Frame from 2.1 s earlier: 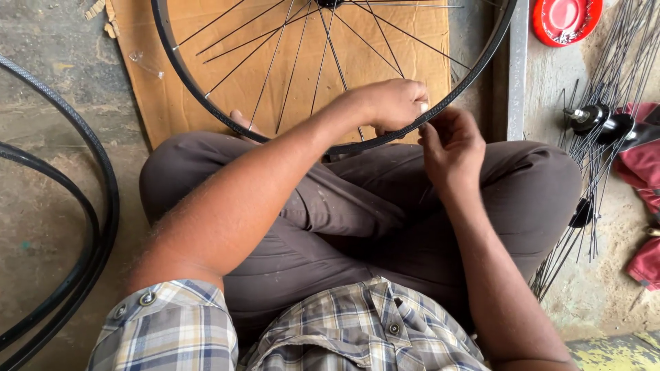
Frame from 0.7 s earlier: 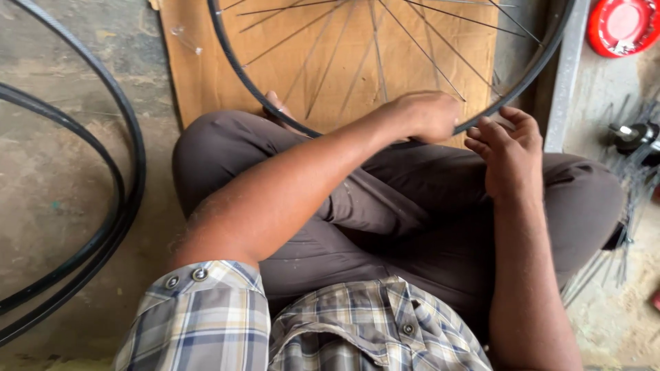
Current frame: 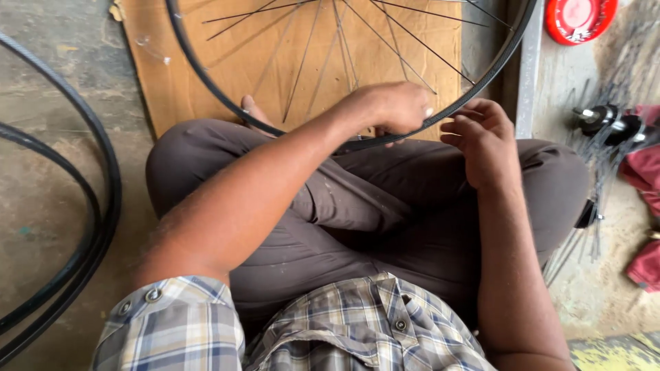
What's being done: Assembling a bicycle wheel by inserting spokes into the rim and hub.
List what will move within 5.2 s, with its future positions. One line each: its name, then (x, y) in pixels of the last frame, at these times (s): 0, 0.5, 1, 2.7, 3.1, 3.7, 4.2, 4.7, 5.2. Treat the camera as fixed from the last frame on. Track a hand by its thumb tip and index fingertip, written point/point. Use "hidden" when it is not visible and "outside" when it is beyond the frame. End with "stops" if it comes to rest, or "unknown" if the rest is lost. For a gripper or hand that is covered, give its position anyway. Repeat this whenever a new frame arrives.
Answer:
partly laced black bicycle wheel: (351, 21) (350, 40) (352, 45) (360, 48) (359, 43) (367, 49) (358, 46) (363, 42) (352, 39)
left hand: (414, 117)/(406, 133) (455, 101)/(427, 133) (450, 97)/(434, 118) (445, 107)/(425, 130) (455, 99)/(438, 123) (450, 102)/(433, 126) (432, 110)/(410, 136) (413, 147)/(399, 159) (436, 150)/(421, 168)
right hand: (459, 118)/(463, 105) (385, 62)/(388, 26) (369, 31)/(371, 21) unknown

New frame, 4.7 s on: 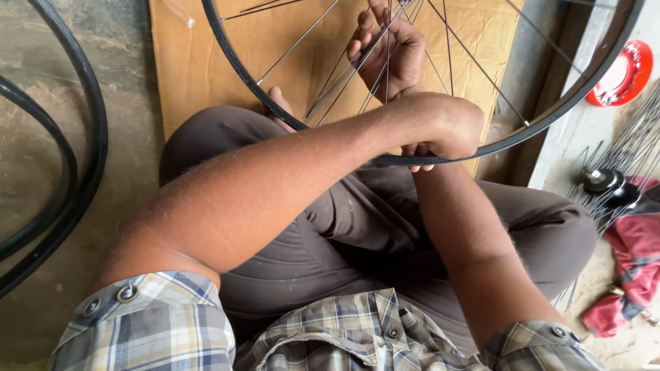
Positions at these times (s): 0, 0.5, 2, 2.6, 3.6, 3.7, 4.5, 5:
partly laced black bicycle wheel: (412, 21) (404, 16) outside outside outside outside (486, 2) (508, 53)
left hand: (439, 147)/(421, 157) (470, 158)/(448, 174) (446, 153)/(445, 162) (464, 145)/(454, 153) outside outside outside outside
right hand: (385, 15)/(374, 3) (388, 37)/(380, 31) (387, 41)/(380, 38) (494, 39)/(497, 37) unknown

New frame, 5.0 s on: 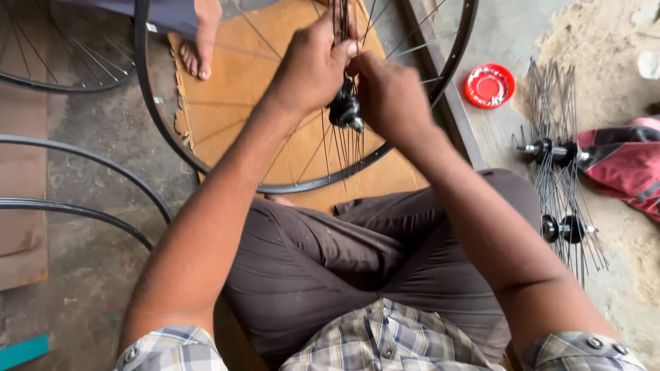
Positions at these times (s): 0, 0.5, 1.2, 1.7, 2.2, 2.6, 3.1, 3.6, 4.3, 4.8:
partly laced black bicycle wheel: (335, 93) (335, 100) (315, 80) (341, 95) (300, 94) (311, 107) (320, 108) (328, 109) (323, 95) (332, 93)
left hand: (355, 40)/(353, 35) (346, 37)/(346, 40) outside/(290, 7) (286, 26)/(289, 30) unknown
right hand: (367, 74)/(361, 64) (326, 151)/(353, 100) (374, 134)/(374, 132) (405, 134)/(405, 132) (348, 140)/(346, 132) (351, 141)/(348, 132) (351, 151)/(349, 144) (361, 140)/(355, 134) (367, 114)/(372, 114) (370, 80)/(370, 76)

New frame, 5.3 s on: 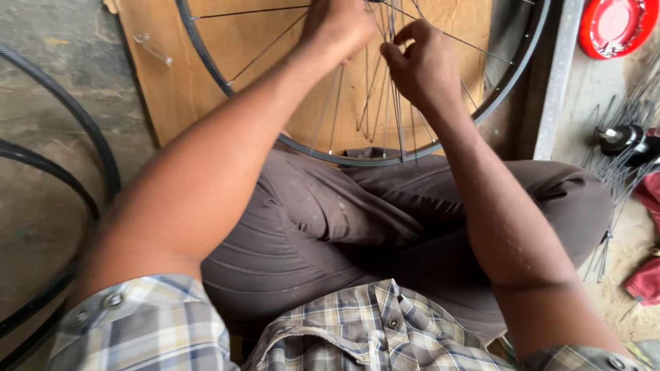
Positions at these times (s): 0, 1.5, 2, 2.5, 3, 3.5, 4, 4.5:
partly laced black bicycle wheel: (373, 12) (378, 17) (383, 12) (374, 17) (371, 15) (378, 10) (379, 13) (387, 20)
left hand: (361, 17)/(363, 7) (354, 20)/(347, 34) (408, 54)/(405, 51) (383, 59)/(374, 60) (373, 62)/(378, 58) (399, 57)/(397, 56) (399, 63)/(403, 57) (347, 18)/(351, 27)
right hand: (386, 45)/(400, 45) (422, 49)/(422, 53) (404, 57)/(403, 61) (385, 40)/(390, 38) (442, 107)/(441, 98) (466, 72)/(475, 53) (409, 106)/(450, 50) (508, 62)/(449, 59)

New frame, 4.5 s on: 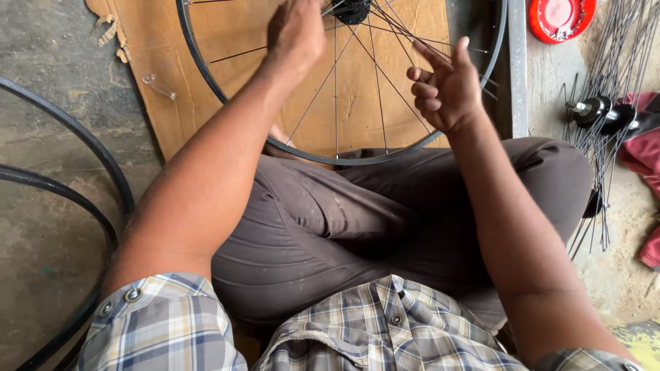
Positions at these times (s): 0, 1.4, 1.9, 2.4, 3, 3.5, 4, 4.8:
partly laced black bicycle wheel: (350, 12) (335, 39) (335, 29) outside (312, 3) outside outside outside
left hand: (312, 16)/(317, 24) (392, 69)/(390, 72) (410, 107)/(411, 109) (408, 104)/(410, 114) (421, 82)/(422, 96) (415, 82)/(413, 95) (419, 83)/(416, 96) (424, 96)/(420, 100)
right hand: (469, 37)/(415, 42) (375, 152)/(364, 133) (371, 149)/(362, 141) unknown

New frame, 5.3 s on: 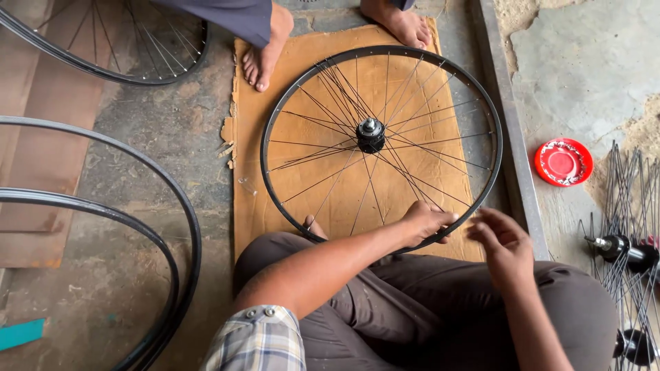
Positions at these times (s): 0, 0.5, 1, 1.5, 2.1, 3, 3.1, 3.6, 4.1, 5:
partly laced black bicycle wheel: (371, 138) (376, 139) (374, 138) (378, 128) (378, 130) (384, 124) (382, 122) (370, 130) (372, 142) (377, 124)
left hand: (456, 217)/(454, 223) (457, 220)/(452, 225) (456, 218)/(453, 226) (459, 213)/(457, 218) (440, 212)/(419, 211) (443, 209)/(436, 208) (444, 207)/(436, 209) (443, 205)/(436, 205) (444, 204)/(432, 201) (435, 221)/(430, 225)
right hand: (480, 224)/(479, 212) (465, 238)/(473, 228) (542, 175)/(546, 176) (552, 164)/(556, 158) (550, 167)/(554, 164) (552, 162)/(558, 158) (552, 156)/(558, 152) (461, 236)/(458, 235) (447, 230)/(455, 233) (439, 223)/(438, 224)

